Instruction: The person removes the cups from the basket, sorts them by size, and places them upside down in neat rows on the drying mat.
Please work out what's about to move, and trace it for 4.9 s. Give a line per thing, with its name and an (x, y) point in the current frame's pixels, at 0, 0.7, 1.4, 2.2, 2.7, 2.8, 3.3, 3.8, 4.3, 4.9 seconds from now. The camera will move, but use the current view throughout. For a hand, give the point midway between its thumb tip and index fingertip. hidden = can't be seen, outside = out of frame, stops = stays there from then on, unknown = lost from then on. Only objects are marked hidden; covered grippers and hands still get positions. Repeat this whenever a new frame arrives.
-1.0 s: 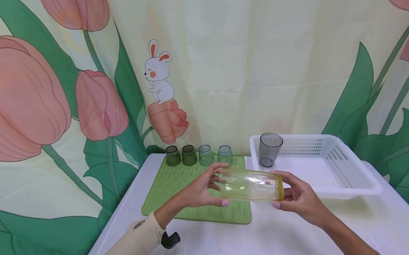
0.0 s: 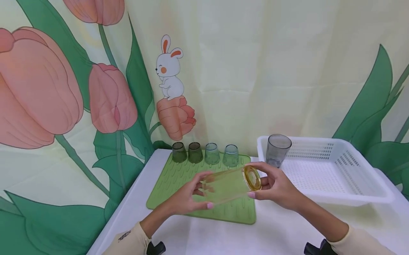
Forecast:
tall yellow transparent cup: (231, 184) (217, 171) (202, 164) (188, 162) (178, 161) (176, 161) (172, 162) stops
left hand: (215, 188) (187, 189) (164, 196) (161, 201) stops
right hand: (250, 182) (228, 163) (205, 155) (187, 151) (175, 151) (174, 151) (169, 152) (169, 153) (170, 153) (178, 152)

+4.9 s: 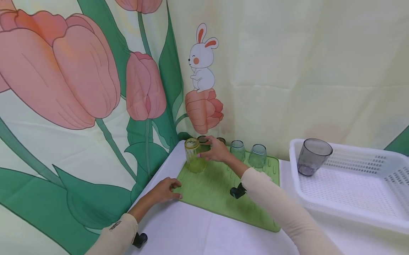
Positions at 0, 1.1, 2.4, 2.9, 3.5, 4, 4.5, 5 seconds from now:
tall gray transparent cup: (313, 157) (313, 157) (313, 157) (314, 158) (320, 161) (323, 158) (314, 157) (303, 171)
left hand: (183, 194) (184, 194) (183, 195) (184, 195) (198, 188) (226, 180) (251, 168) (272, 167)
right hand: (203, 147) (253, 156) (323, 151) (322, 153) (324, 154) (328, 149) (320, 149) (308, 164)

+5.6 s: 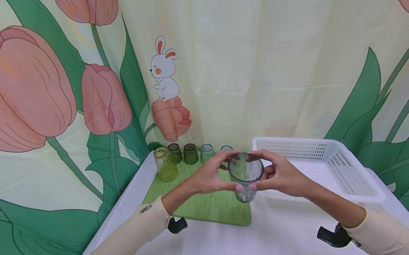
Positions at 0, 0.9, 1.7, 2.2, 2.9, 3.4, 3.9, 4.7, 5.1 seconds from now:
tall gray transparent cup: (245, 176) (240, 176) (243, 174) (241, 173) (251, 173) (254, 172) (249, 173) (243, 177) (233, 175)
left hand: (244, 170) (241, 168) (243, 166) (238, 164) (233, 165) (234, 174) (232, 177) (228, 182) (221, 183)
right hand: (253, 173) (245, 186) (237, 193) (249, 194) (272, 184) (277, 173) (273, 174) (265, 173) (250, 168)

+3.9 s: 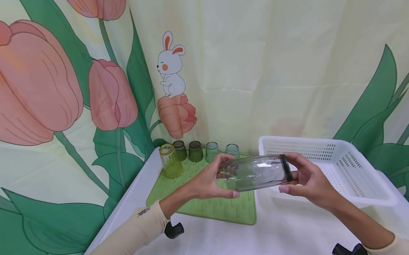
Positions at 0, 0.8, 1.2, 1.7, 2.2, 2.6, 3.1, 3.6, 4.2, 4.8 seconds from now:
tall gray transparent cup: (257, 173) (250, 176) (240, 174) (227, 173) (219, 162) (210, 159) (202, 157) (194, 158) stops
left hand: (239, 177) (235, 181) (227, 182) (216, 184) (192, 188) (175, 193) (166, 196) stops
right hand: (282, 174) (273, 173) (259, 168) (240, 164) (228, 153) (214, 150) (203, 146) (194, 147) stops

